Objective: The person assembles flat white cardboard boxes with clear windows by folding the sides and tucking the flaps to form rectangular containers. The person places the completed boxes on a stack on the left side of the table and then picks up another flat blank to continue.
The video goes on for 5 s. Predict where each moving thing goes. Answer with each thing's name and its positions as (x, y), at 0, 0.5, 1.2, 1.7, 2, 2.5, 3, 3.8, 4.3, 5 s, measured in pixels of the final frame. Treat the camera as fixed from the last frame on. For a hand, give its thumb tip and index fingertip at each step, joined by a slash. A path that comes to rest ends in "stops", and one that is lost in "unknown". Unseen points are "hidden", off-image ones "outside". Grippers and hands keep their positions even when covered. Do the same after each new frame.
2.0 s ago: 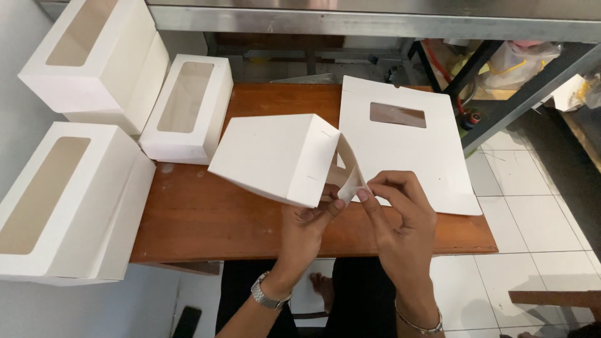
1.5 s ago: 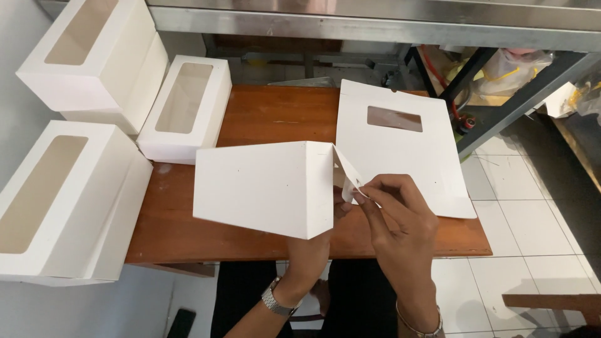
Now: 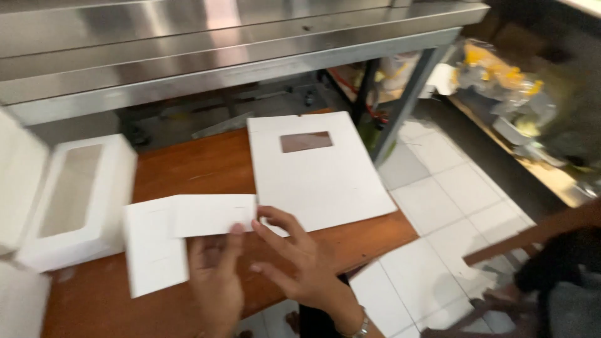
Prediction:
white cardboard box with window: (183, 235) (237, 165) (220, 164) (217, 168) (217, 167) (218, 171) (224, 173) (221, 169) (231, 148) (204, 149)
left hand: (240, 227)/(226, 215) (165, 163)/(187, 164) (174, 181)/(161, 166) (166, 179)/(163, 163) (162, 179)/(162, 158) (155, 168)/(169, 157) (177, 167)/(178, 157) (177, 167)/(172, 166) (182, 171)/(163, 150) (179, 184)/(151, 164)
right hand: (255, 265)/(261, 219) (290, 145)/(295, 129) (262, 147)/(261, 137) (258, 162)/(247, 130) (264, 163)/(248, 132) (257, 171)/(256, 142) (272, 172)/(252, 139) (269, 184)/(259, 149) (264, 157)/(271, 137) (252, 128)/(251, 135)

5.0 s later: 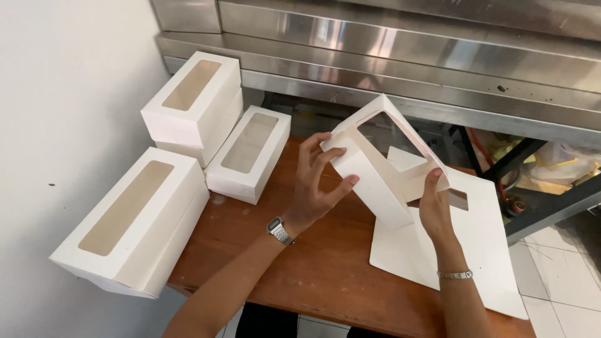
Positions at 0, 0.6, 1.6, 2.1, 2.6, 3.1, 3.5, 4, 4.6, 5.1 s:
white cardboard box with window: (385, 160) (379, 148) (354, 155) (376, 169) (384, 190) (90, 267) (94, 233) (106, 214) (129, 194) (129, 194)
left hand: (357, 179)/(344, 153) (334, 145)/(323, 123) (335, 139)/(306, 136) (355, 182)/(336, 132) (351, 215)/(341, 164) (109, 333)/(16, 306) (106, 280)/outside (122, 264)/outside (313, 270)/(310, 250) (380, 229)/(384, 221)
right hand: (444, 163)/(416, 164) (424, 171)/(423, 158) (365, 199)/(407, 160) (405, 196)/(418, 161) (415, 212)/(426, 175) (381, 233)/(371, 191) (375, 227)/(361, 208) (369, 231)/(356, 212) (467, 229)/(504, 231) (444, 227)/(466, 207)

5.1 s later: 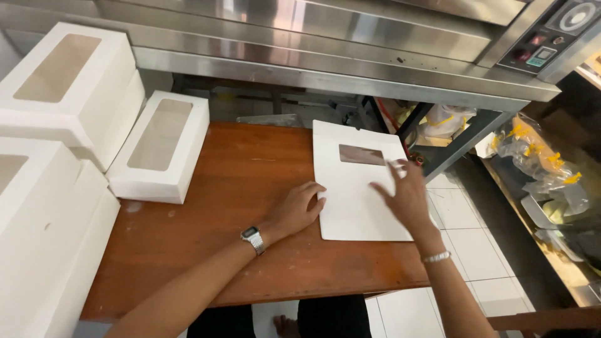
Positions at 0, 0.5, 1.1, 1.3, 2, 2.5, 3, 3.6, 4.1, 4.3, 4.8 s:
flat white box blank with window: (366, 182) (369, 181) (374, 181) (375, 179) (324, 177) (322, 189) (319, 202) (311, 229) (304, 199) stops
left hand: (322, 203)/(324, 195) (312, 187)/(316, 186) (318, 190)/(324, 189) (320, 193)/(326, 194) (283, 151)/(292, 135) (279, 146)/(267, 130) (308, 289)/(299, 246) (285, 307)/(289, 287) (274, 259)/(278, 255) (274, 264)/(287, 252) (276, 266)/(285, 258)
right hand: (374, 191)/(389, 170) (333, 228)/(334, 222) (346, 222)/(343, 222) (363, 202)/(363, 209) (337, 229)/(335, 215) (378, 213)/(384, 202) (323, 303)/(325, 248) (330, 305)/(328, 291) (334, 259)/(322, 254) (333, 263)/(317, 253) (334, 266)/(316, 255)

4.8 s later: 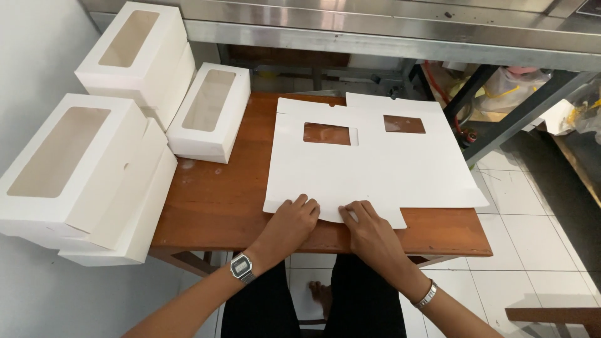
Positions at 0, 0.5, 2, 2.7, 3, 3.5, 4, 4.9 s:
flat white box blank with window: (332, 161) (332, 159) (332, 199) (333, 213) (330, 211) (326, 209) (332, 185) (328, 183)
left hand: (305, 221)/(314, 214) (316, 201)/(313, 185) (278, 275)/(294, 229) (283, 259)/(295, 237) (269, 257)/(296, 229) (273, 256)/(295, 225) (294, 186)/(280, 180) (299, 212)/(312, 203)
right hand: (359, 222)/(343, 212) (352, 199)/(350, 188) (386, 285)/(376, 238) (388, 248)/(370, 237) (381, 258)/(368, 231) (395, 246)/(366, 227) (371, 202)/(394, 190) (348, 220)/(339, 204)

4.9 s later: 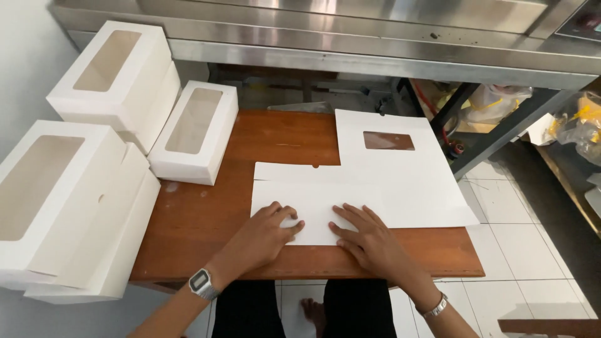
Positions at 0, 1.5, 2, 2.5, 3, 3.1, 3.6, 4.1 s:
flat white box blank with window: (317, 207) (324, 254) (319, 276) (314, 274) (312, 279) (312, 277) (302, 265) (313, 265)
left hand: (288, 237)/(301, 228) (235, 276)/(271, 237) (269, 290)/(279, 274) (253, 279)/(278, 267) (264, 291)/(276, 270) (259, 284)/(277, 267) (252, 270)/(270, 259) (252, 283)/(279, 258)
right hand: (338, 245)/(329, 228) (434, 255)/(409, 230) (388, 281)/(373, 272) (365, 273)/(352, 263) (377, 275)/(350, 267) (379, 280)/(341, 266) (370, 294)/(322, 278) (375, 264)/(351, 256)

